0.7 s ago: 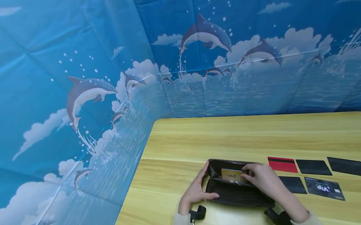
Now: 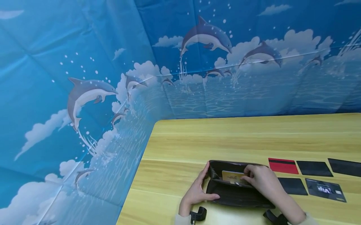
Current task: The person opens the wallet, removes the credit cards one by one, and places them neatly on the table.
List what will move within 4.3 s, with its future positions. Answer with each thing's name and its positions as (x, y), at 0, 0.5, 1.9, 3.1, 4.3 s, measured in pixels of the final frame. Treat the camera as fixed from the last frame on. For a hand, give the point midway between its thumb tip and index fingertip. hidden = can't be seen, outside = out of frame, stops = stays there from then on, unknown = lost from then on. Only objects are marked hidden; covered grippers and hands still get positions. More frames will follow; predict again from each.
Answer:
gold card: (234, 178) (234, 178) (232, 170) (241, 164) (251, 162)
right hand: (249, 178) (250, 178) (249, 175) (255, 163) (264, 160)

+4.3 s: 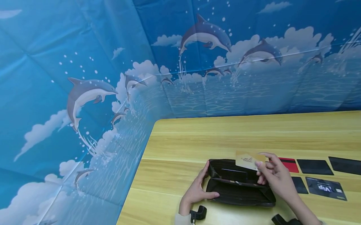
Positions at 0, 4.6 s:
gold card: (250, 161) (355, 191)

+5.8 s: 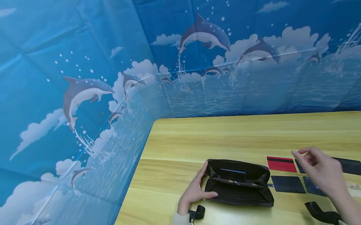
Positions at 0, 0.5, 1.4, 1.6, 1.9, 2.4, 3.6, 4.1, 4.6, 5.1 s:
black card: (233, 176) (233, 176) (233, 175) (233, 175) (232, 176) (233, 176) (232, 174) (234, 169) (234, 168) (236, 165)
right hand: (302, 153) (241, 174) (245, 174) (245, 176) (246, 178) (247, 179) (246, 179) (246, 176) (246, 176) (249, 169)

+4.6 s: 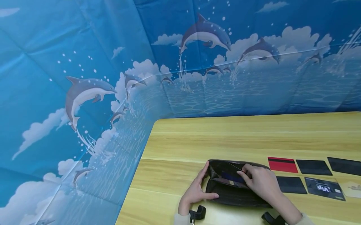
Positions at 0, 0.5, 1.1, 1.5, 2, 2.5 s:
black card: (235, 166) (237, 163) (238, 163) (245, 165) (272, 163) (293, 174)
right hand: (246, 175) (250, 168) (252, 162) (259, 161) (289, 159) (308, 168)

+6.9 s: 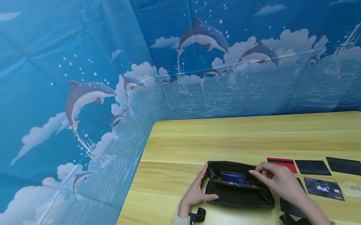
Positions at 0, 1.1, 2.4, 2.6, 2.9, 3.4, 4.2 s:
right hand: (259, 174) (246, 172) (249, 174) (248, 174) (249, 176) stops

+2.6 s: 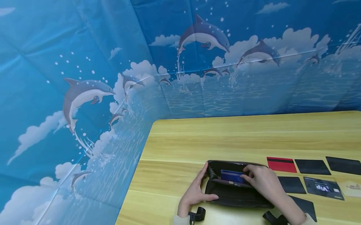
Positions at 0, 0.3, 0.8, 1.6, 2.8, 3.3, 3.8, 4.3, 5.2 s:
blue card with stripe: (233, 177) (233, 177) (233, 178) (233, 175) (235, 166) (236, 165) (238, 165) (245, 164) (295, 165)
right hand: (247, 175) (248, 177) (249, 177) (249, 178) (250, 171) (252, 167) (253, 164) (259, 161) (315, 161)

